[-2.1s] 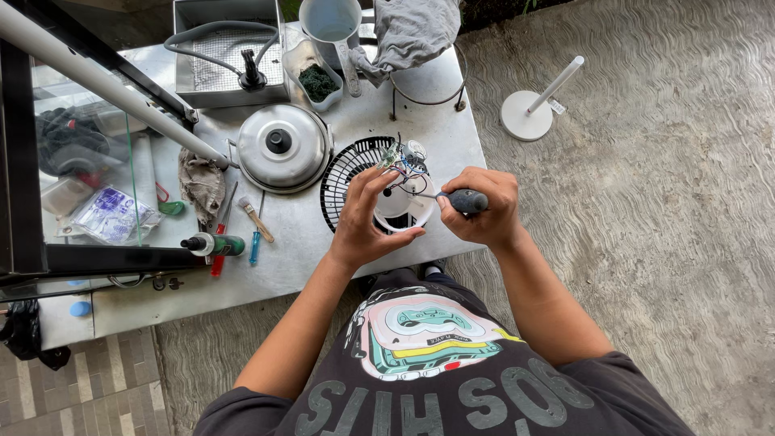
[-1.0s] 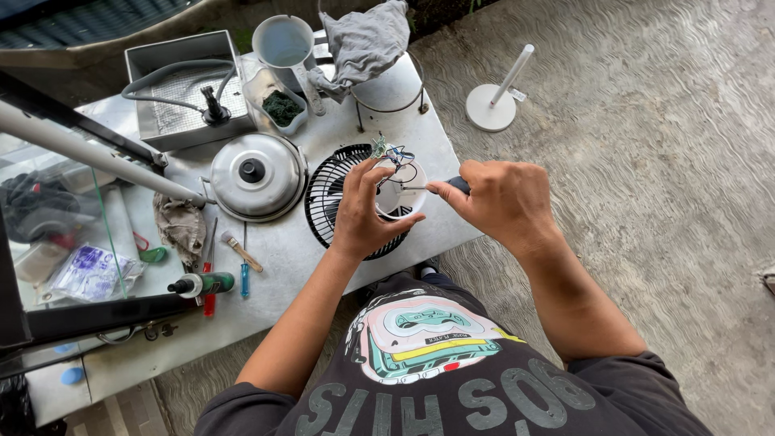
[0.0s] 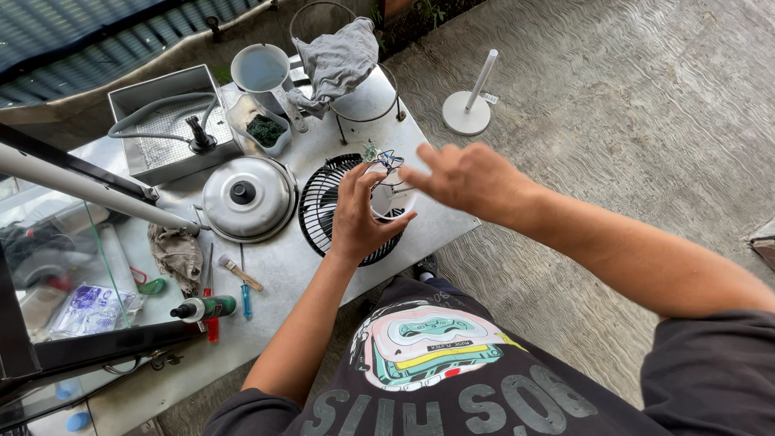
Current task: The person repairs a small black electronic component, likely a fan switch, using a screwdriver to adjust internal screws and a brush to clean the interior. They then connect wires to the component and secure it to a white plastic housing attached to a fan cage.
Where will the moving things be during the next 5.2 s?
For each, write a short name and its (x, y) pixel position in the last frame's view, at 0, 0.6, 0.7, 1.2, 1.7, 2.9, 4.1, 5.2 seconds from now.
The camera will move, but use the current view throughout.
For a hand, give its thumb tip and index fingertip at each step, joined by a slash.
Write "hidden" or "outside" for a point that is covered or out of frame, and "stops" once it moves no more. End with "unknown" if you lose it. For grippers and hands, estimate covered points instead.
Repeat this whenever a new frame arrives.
dark-handled screwdriver: (407, 187) (420, 193) (407, 193) (416, 194) (406, 196) (409, 195) (420, 199) (418, 201)
left hand: (411, 215)/(380, 177) (410, 219)/(383, 183) (409, 218)/(380, 185) (403, 215)/(376, 196) (404, 215)/(374, 195) (403, 216)/(379, 190) (405, 219)/(382, 199) (414, 221)/(392, 204)
right hand: (434, 176)/(410, 163) (436, 198)/(442, 192) (439, 200)/(420, 183) (431, 199)/(437, 192) (433, 196)/(448, 201) (437, 201)/(434, 195) (437, 201)/(433, 199) (443, 210)/(440, 203)

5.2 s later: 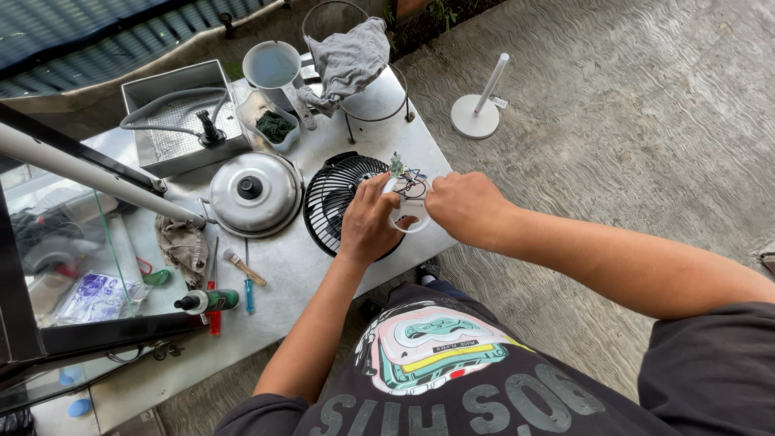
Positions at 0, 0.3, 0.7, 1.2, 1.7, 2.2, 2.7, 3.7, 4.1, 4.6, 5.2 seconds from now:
dark-handled screwdriver: (420, 199) (421, 201) (417, 198) (444, 160) (467, 127) (395, 150) (387, 154) hidden hidden hidden hidden
black fan cage with white housing: (378, 203) (380, 202) (379, 203) (374, 202) (369, 191) (359, 198) (362, 197) (358, 179) stops
left hand: (416, 219)/(394, 200) (418, 216)/(391, 202) (423, 217)/(399, 204) (423, 212)/(405, 193) (418, 185)/(393, 176) (394, 186)/(367, 194) (395, 191)/(363, 183) (383, 237)/(344, 212) (319, 296)/(312, 296) (228, 388)/(226, 386) (111, 368)/(97, 369)
right hand: (445, 210)/(443, 202) (446, 220)/(447, 219) (441, 213)/(445, 213) (444, 189)/(437, 190) (466, 119)/(453, 122) (405, 166)/(396, 144) (402, 177)/(377, 145) (416, 158)/(402, 140) (360, 235)/(361, 230) (264, 332)/(255, 329) (134, 279)/(122, 277)

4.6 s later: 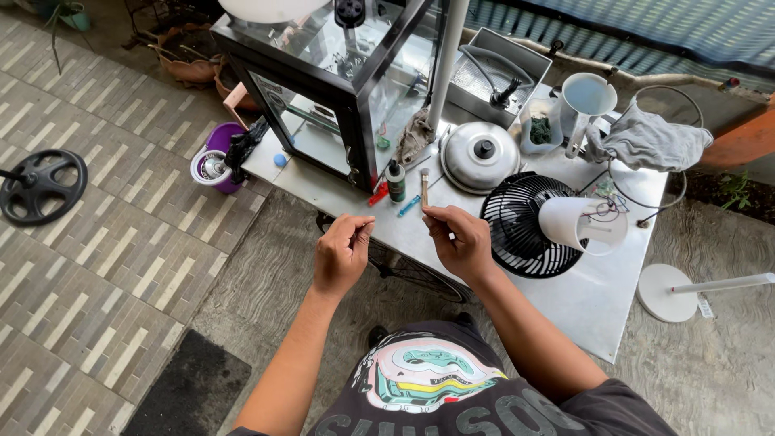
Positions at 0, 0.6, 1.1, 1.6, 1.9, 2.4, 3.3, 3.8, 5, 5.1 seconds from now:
small black plastic component: (349, 12) (349, 12) (349, 12) (349, 4) (350, 3) outside (420, 112) (382, 175) (410, 175) (405, 170)
small wooden-handled brush: (425, 190) (425, 190) (425, 190) (425, 190) (425, 190) (425, 190) (425, 190) (433, 174) (436, 156) (430, 181)
left hand: (370, 223)/(368, 221) (357, 138)/(352, 131) (322, 25)/(327, 16) outside outside outside (423, 117)/(420, 107) (373, 168)/(381, 166) (396, 166)/(406, 172) (390, 161)/(405, 164)
right hand: (426, 217)/(426, 210) (410, 112)/(409, 103) (366, 24)/(356, 14) (344, 20)/(356, 15) (353, 16)/(356, 9) (366, 17)/(363, 5) (432, 160)/(436, 151) (432, 190)/(440, 183) (447, 169)/(443, 155) (437, 184)/(427, 172)

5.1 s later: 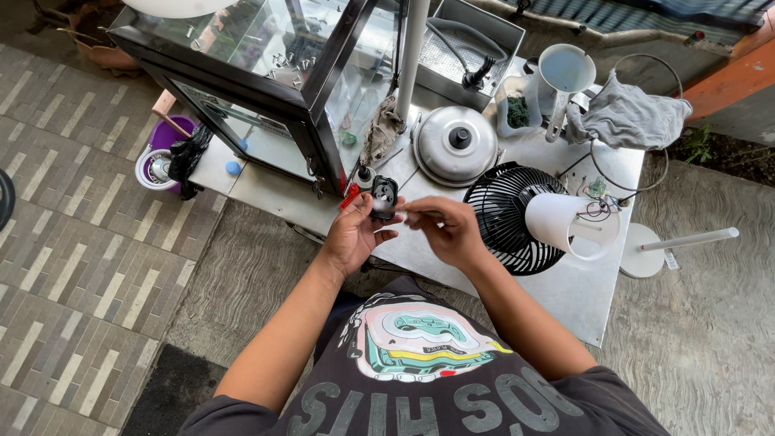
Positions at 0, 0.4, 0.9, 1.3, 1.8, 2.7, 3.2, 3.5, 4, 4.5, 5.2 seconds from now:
small black plastic component: (383, 199) (377, 191) (378, 192) (379, 193) (378, 195) (379, 189) (380, 187) (374, 183) (375, 180) (379, 182) (384, 183)
small wooden-handled brush: (412, 216) (404, 203) (410, 185) (412, 182) (420, 179) (405, 217) (413, 184) (410, 186) (402, 198) (407, 176) (414, 183)
left hand: (366, 196)/(383, 196) (364, 192)/(378, 187) (366, 193)/(378, 188) (368, 195)/(379, 190) (365, 196)/(376, 193) (366, 193)/(379, 184) (369, 192)/(379, 184) (362, 187)/(373, 178) (365, 186)/(375, 175) (369, 188)/(379, 177) (371, 189)/(382, 181)
right hand: (419, 218)/(408, 207) (413, 210)/(403, 197) (415, 188)/(415, 181) (421, 185)/(420, 178) (429, 184)/(427, 176) (411, 217)/(411, 209) (425, 192)/(424, 184) (422, 191)/(419, 184) (413, 203)/(409, 197) (423, 190)/(418, 184) (425, 189)/(422, 183)

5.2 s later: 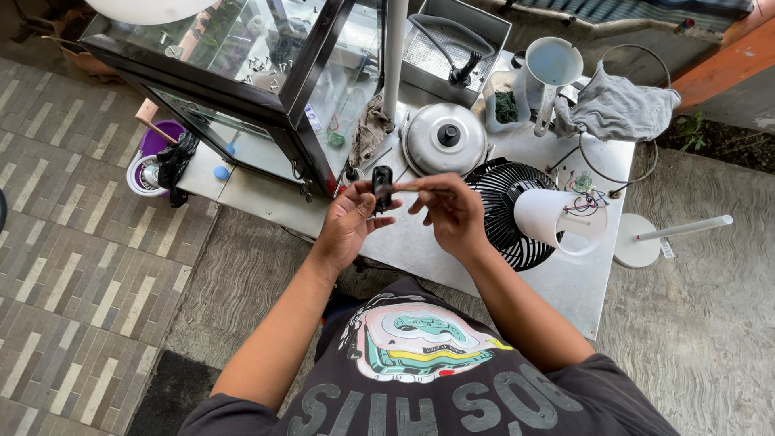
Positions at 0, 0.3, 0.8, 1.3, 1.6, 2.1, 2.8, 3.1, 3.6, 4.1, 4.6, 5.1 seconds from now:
small black plastic component: (381, 189) (379, 188) (379, 207) (382, 206) (384, 205) (385, 206) (374, 198) (372, 197) (362, 184) (351, 175) (375, 184) (388, 192)
small wooden-handled brush: (412, 188) (404, 207) (410, 216) (421, 198) (426, 192) (428, 199) (417, 201) (414, 196) (395, 206) (380, 196) (388, 206) (415, 207)
left hand: (369, 195)/(380, 186) (368, 196)/(377, 186) (370, 214)/(376, 204) (370, 213)/(378, 204) (372, 211)/(381, 201) (372, 210)/(384, 202) (360, 201)/(370, 196) (360, 200)/(371, 193) (349, 189)/(363, 180) (338, 178)/(351, 172) (358, 184)/(374, 181) (373, 189)/(389, 190)
right hand: (423, 194)/(420, 188) (414, 209)/(410, 205) (407, 224)/(403, 201) (421, 206)/(413, 192) (426, 203)/(419, 186) (423, 209)/(415, 194) (417, 203)/(410, 194) (409, 201)/(404, 190) (397, 214)/(385, 202) (376, 199)/(370, 188) (380, 206)/(377, 196) (409, 205)/(408, 195)

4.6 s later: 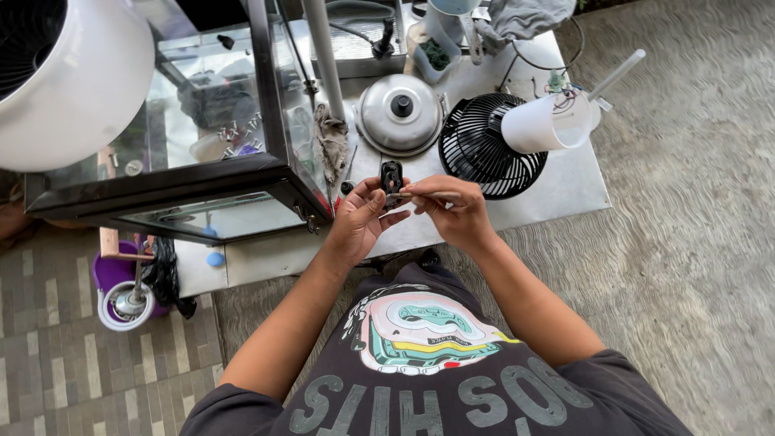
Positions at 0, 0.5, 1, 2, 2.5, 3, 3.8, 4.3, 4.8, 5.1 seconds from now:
small black plastic component: (391, 183) (408, 183) (393, 182) (404, 186) (396, 188) (405, 187) stops
small wooden-handled brush: (423, 195) (450, 181) (428, 200) (445, 188) (463, 177) (441, 187) (443, 187) (432, 205) (435, 194) (436, 198)
left hand: (378, 191)/(388, 181) (393, 188)/(406, 180) (378, 187)/(392, 180) (391, 188)/(402, 181) (398, 186)/(397, 178) (399, 192)/(406, 178) (402, 196)/(410, 177) (399, 197)/(408, 179) stops
right hand: (414, 199)/(409, 191) (442, 183)/(439, 175) (422, 201)/(416, 195) (439, 190)/(431, 183) (462, 181)/(459, 168) (439, 192)/(434, 179) (438, 189)/(434, 181) (427, 210)/(420, 203) (430, 198)/(424, 186) (430, 202)/(419, 190)

